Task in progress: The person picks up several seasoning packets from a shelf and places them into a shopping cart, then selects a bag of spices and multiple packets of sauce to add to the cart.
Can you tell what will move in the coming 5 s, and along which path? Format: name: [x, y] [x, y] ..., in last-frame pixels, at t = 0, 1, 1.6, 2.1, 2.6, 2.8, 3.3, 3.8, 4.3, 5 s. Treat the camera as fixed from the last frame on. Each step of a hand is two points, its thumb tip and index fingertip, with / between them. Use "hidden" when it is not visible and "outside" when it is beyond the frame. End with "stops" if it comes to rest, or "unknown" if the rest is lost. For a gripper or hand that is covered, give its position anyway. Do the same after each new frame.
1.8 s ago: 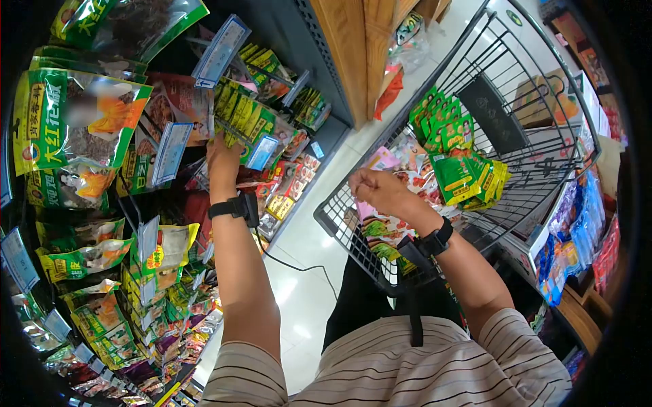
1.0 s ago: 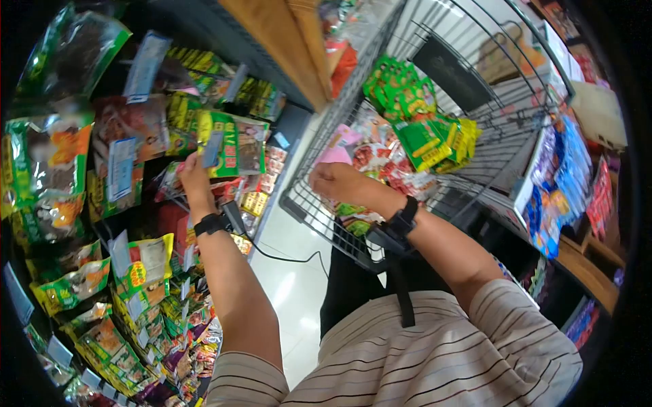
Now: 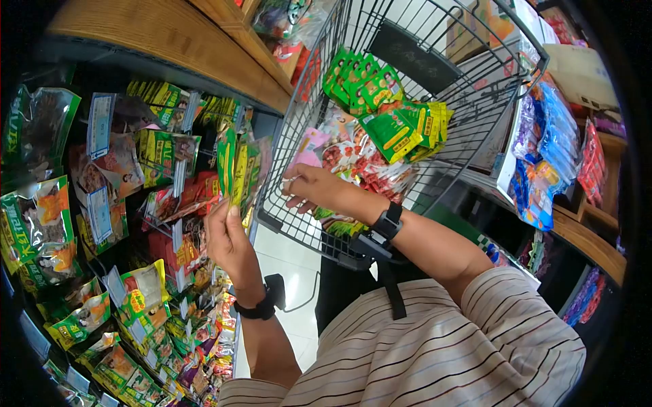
small bunch of green and yellow star anise packets: [240, 171] [335, 136] [335, 139] [320, 162] stops
left hand: [232, 212]/[231, 203] [318, 137]/[320, 134] [313, 143]/[317, 133] [147, 174]/[150, 165] [123, 159]/[120, 155] [120, 165]/[113, 155] [117, 146]/[109, 140] [120, 140]/[112, 134] [140, 145]/[132, 138] [143, 161]/[145, 153]
right hand: [286, 185]/[284, 181] [365, 149]/[357, 154] [348, 148]/[344, 150] [358, 145]/[357, 147] [350, 152]/[348, 154] [348, 154]/[348, 156] [348, 155]/[347, 157] [347, 162]/[344, 163] stops

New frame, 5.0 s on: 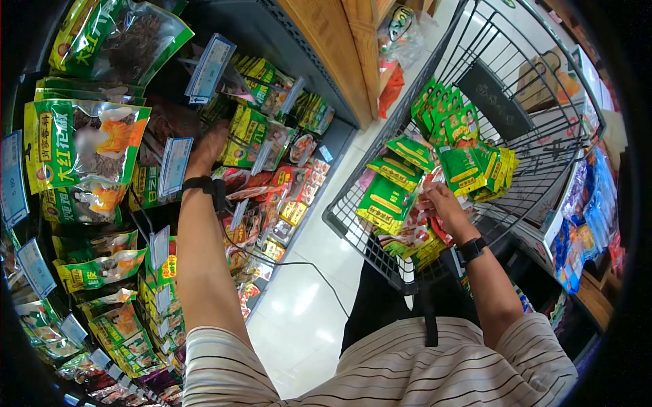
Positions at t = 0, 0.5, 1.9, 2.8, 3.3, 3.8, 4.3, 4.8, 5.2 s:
thick stack of green and yellow star anise packets: [255, 139] [258, 141] [273, 164] [277, 168] [280, 168] [303, 175] [338, 163] [469, 142] [442, 118]
left hand: [223, 129]/[225, 123] [235, 143]/[223, 136] [248, 163]/[244, 156] [249, 163]/[249, 163] [242, 163]/[236, 150] [246, 187]/[243, 178] [250, 210]/[249, 195] [404, 183]/[407, 167] [408, 184]/[408, 181]
right hand: [428, 187]/[424, 190] [430, 187]/[426, 193] [266, 138]/[250, 130] [275, 136]/[266, 135] [279, 144]/[272, 142] [309, 159]/[303, 155] [378, 143]/[371, 129] [509, 135]/[508, 123] [462, 149]/[462, 143]

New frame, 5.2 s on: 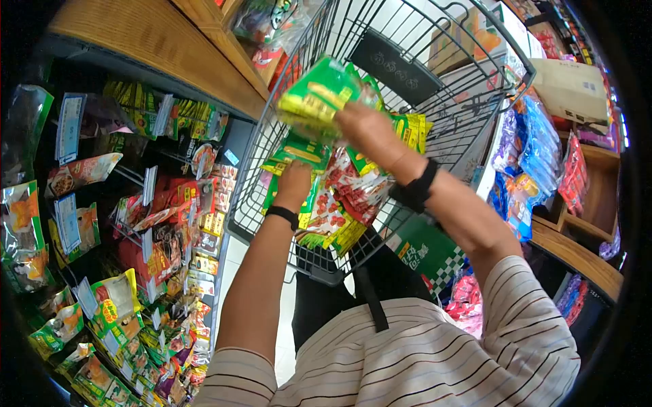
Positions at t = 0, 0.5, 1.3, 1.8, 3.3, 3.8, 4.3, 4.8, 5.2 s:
thick stack of green and yellow star anise packets: [320, 99] [314, 120] [312, 107] stops
few green and yellow spice packets: hidden hidden hidden hidden [148, 159] [140, 161] [157, 175] [173, 184] [169, 188]
left hand: [305, 174]/[307, 170] [305, 200]/[299, 190] [114, 204]/[111, 194] [106, 168]/[96, 167] [117, 171]/[114, 165] [117, 178]/[110, 171] [130, 190]/[131, 194] [141, 197]/[145, 197] [149, 203]/[151, 205]
right hand: [346, 127]/[344, 122] [326, 160]/[317, 147] [234, 176]/[236, 164] [229, 184]/[228, 173] [233, 190]/[233, 183] [244, 189]/[241, 186] [244, 197]/[244, 192] [245, 205]/[247, 200] [246, 204]/[249, 201]

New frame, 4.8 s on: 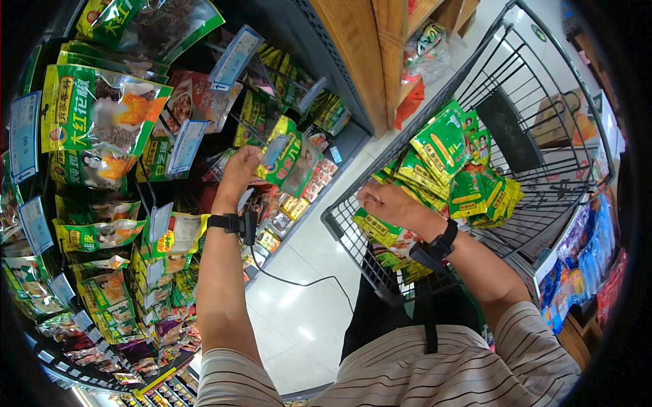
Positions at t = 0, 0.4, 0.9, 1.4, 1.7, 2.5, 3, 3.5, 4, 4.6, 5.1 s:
few green and yellow spice packets: [290, 158] [282, 159] [322, 187] [392, 169] [496, 133] [463, 147] stops
green and yellow stew seasoning packets with orange picture: [286, 77] [286, 77] [286, 77] [286, 77] [286, 77] [286, 77] [291, 81] [337, 108] [339, 142] [402, 155] [522, 201]
left hand: [260, 156]/[263, 158] [263, 164]/[263, 167] [308, 197]/[307, 193] [362, 174]/[357, 150] [289, 111]/[273, 97] [257, 99]/[250, 96] [254, 102]/[250, 100] [300, 97]/[289, 100] [312, 127]/[303, 126] [346, 149]/[346, 146] [477, 165]/[474, 157]
right hand: [365, 205]/[365, 201] [366, 205]/[367, 203] [366, 199]/[361, 175] [455, 192]/[458, 185] [528, 162]/[534, 156] [459, 165]/[459, 158] [430, 161]/[430, 155] [424, 171]/[424, 164] [428, 180]/[427, 176] [448, 193]/[446, 193] [529, 204]/[526, 197]

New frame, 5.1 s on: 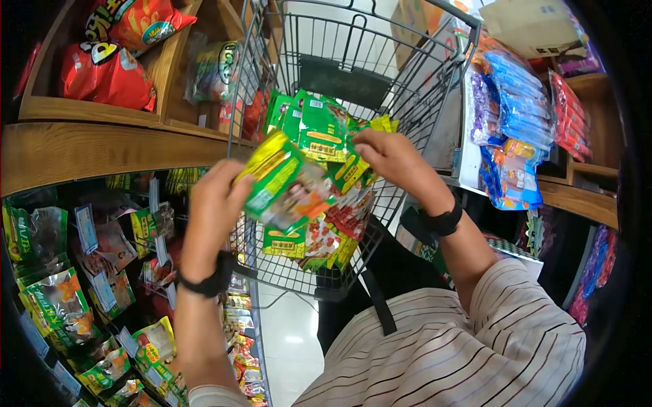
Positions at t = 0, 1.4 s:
green and yellow stew seasoning packets with orange picture: [286, 184] [316, 131]
left hand: [247, 179]/[243, 174] [114, 203]/[120, 203]
right hand: [360, 148]/[357, 142] [288, 192]/[288, 185]

